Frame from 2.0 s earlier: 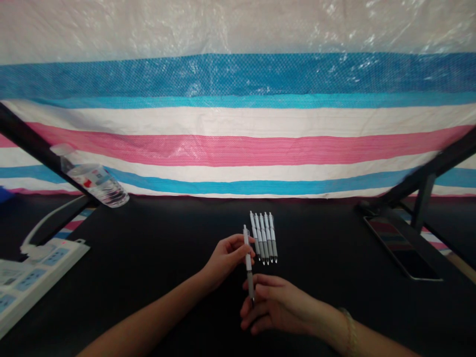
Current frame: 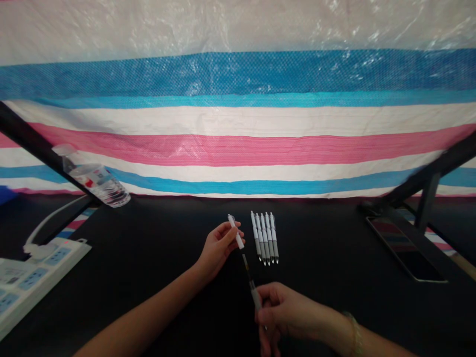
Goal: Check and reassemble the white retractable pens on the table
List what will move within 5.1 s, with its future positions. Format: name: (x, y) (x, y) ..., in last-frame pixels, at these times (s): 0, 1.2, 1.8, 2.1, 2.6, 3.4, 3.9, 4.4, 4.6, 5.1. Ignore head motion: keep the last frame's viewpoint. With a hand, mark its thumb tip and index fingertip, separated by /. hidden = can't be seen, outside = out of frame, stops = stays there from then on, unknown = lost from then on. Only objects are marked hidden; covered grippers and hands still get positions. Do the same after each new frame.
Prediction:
white retractable pen with grey grip: (245, 262) (252, 265) (251, 261) (252, 262) (251, 258) (250, 258) (248, 264) (248, 270) stops
left hand: (239, 228)/(240, 225) (252, 247)/(253, 244) (249, 243)/(250, 240) (249, 244)/(250, 239) (249, 242)/(250, 240) (248, 242)/(249, 240) (251, 244)/(249, 229) stops
right hand: (256, 322)/(254, 317) (260, 283)/(255, 300) (258, 280)/(249, 288) (260, 277)/(250, 291) (257, 283)/(254, 289) (261, 276)/(263, 300) (263, 276)/(244, 292) (264, 274)/(243, 292) (263, 274)/(243, 293) (261, 279)/(243, 293)

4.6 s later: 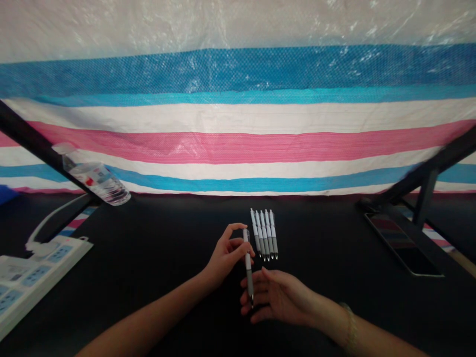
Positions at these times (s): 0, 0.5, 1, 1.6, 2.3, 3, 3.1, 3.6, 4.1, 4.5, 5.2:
white retractable pen with grey grip: (248, 266) (248, 264) (245, 238) (249, 232) (252, 239) stops
white retractable pen with grey grip: (256, 233) (256, 233) (256, 233) (256, 233) (268, 248) (270, 247) (265, 250) (255, 257) (253, 260) (252, 262) (252, 269)
left hand: (252, 243)/(247, 229) (251, 241)/(246, 227) (249, 224)/(249, 209) (248, 230)/(250, 214) (247, 259)/(259, 251) (257, 258)/(256, 255) (250, 245)/(253, 244) (244, 244)/(247, 249) (241, 243)/(242, 250) (244, 240)/(247, 245) (245, 241)/(248, 246)
right hand: (262, 269)/(243, 288) (261, 274)/(243, 287) (262, 263)/(248, 256) (261, 266)/(251, 261) (286, 267)/(273, 261) (296, 254)/(297, 259) (287, 263)/(285, 264) (268, 279)/(265, 298) (261, 286)/(259, 286) (265, 283)/(257, 298) (262, 294)/(260, 296)

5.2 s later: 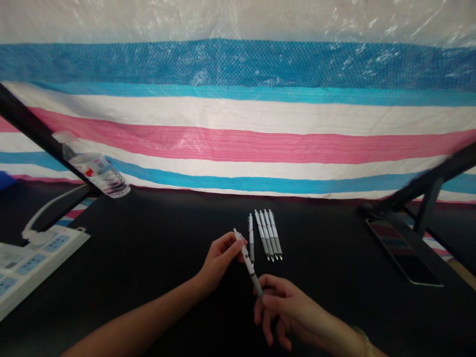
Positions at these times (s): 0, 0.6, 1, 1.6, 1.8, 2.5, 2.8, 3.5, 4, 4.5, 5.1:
left hand: (244, 241)/(247, 245) (245, 242)/(247, 247) (245, 241)/(247, 247) (232, 223)/(234, 228) (230, 222)/(232, 225) (237, 229)/(238, 234) (250, 249)/(247, 253) (244, 245)/(244, 249) (242, 242)/(242, 246) (243, 243)/(242, 246) (244, 244)/(245, 248)
right hand: (259, 296)/(257, 296) (260, 290)/(254, 297) (258, 305)/(258, 298) (259, 326)/(261, 308) (259, 327)/(261, 307) (260, 325)/(261, 307) (259, 315)/(264, 304) (259, 300)/(263, 299) (263, 283)/(256, 298) (259, 299)/(261, 297) (264, 285)/(266, 309)

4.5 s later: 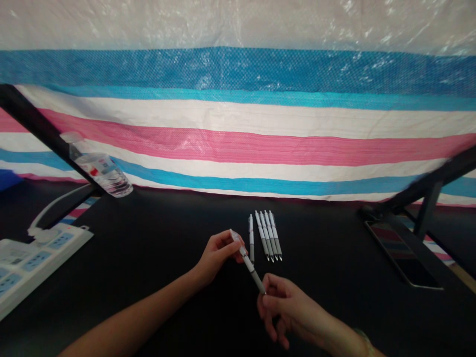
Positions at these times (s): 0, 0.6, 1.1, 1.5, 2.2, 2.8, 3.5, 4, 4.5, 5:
white retractable pen with grey grip: (250, 266) (253, 265) (248, 263) (246, 266) (243, 263) (242, 241) (249, 241) stops
white retractable pen with grey grip: (262, 236) (262, 236) (262, 236) (262, 236) (262, 236) (262, 236) (262, 236) (264, 242) (264, 245) (284, 249)
left hand: (243, 242)/(243, 246) (245, 244)/(246, 248) (249, 250)/(251, 230) (250, 247)/(245, 227) (248, 243)/(242, 226) (248, 229)/(245, 210) (250, 275)/(261, 254) (254, 268)/(261, 258) (254, 268)/(260, 258) (249, 261)/(249, 258)
right hand: (259, 298)/(261, 296) (264, 285)/(266, 309) (261, 294)/(248, 299) (261, 298)/(250, 297) (261, 300)/(249, 299) (261, 304)/(250, 307) (267, 274)/(255, 264) (265, 279)/(260, 282) (265, 282)/(258, 282) (303, 264)/(305, 262)

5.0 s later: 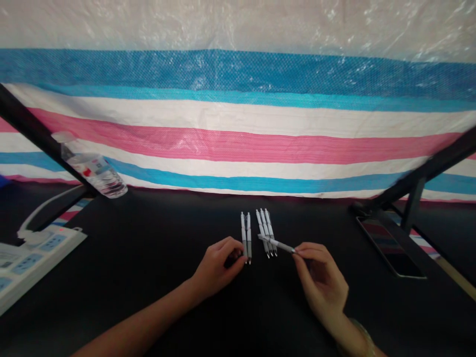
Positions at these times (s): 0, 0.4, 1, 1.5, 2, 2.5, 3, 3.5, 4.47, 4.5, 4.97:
white retractable pen with grey grip: (277, 244) (265, 263) (257, 275) (256, 273) (252, 270) (251, 269) (252, 270) (251, 271) (257, 265) stops
left hand: (245, 258)/(245, 255) (245, 255)/(243, 248) (239, 263)/(232, 280) (237, 259)/(235, 272) (232, 263)/(229, 269) (230, 262)/(228, 270) (231, 265)/(229, 272) (229, 263)/(228, 272) (224, 258)/(224, 267) stops
right hand: (296, 258)/(298, 255) (301, 264)/(308, 269) (270, 270)/(268, 291) (268, 281)/(262, 279) (273, 267)/(271, 285) (274, 270)/(275, 287) (274, 264)/(275, 289) (276, 263)/(275, 288) (296, 261)/(294, 268) stops

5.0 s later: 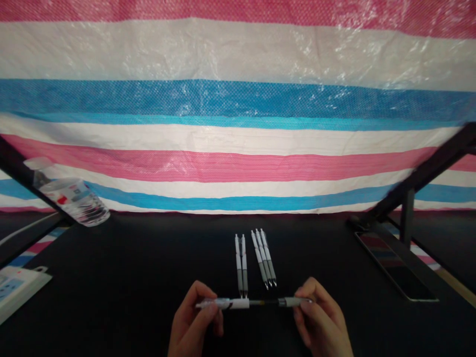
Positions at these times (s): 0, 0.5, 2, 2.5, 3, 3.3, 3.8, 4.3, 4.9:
white retractable pen with grey grip: (254, 302) (246, 314) (243, 308) (240, 300) (230, 302) (229, 299) (228, 301) (228, 295) (231, 270)
left hand: (215, 298)/(215, 308) (223, 306)/(222, 316) (227, 301)/(222, 309) (232, 294)/(230, 294) (237, 281)/(230, 252) (234, 278)/(225, 253) (235, 279)/(225, 253) (232, 275)/(222, 252) (235, 255)/(228, 234)
right hand: (300, 296)/(298, 302) (275, 312)/(268, 316) (271, 319)/(267, 319) (261, 317)/(269, 348) (254, 322)/(245, 317) (255, 323)/(246, 319) (254, 329)/(245, 322) stops

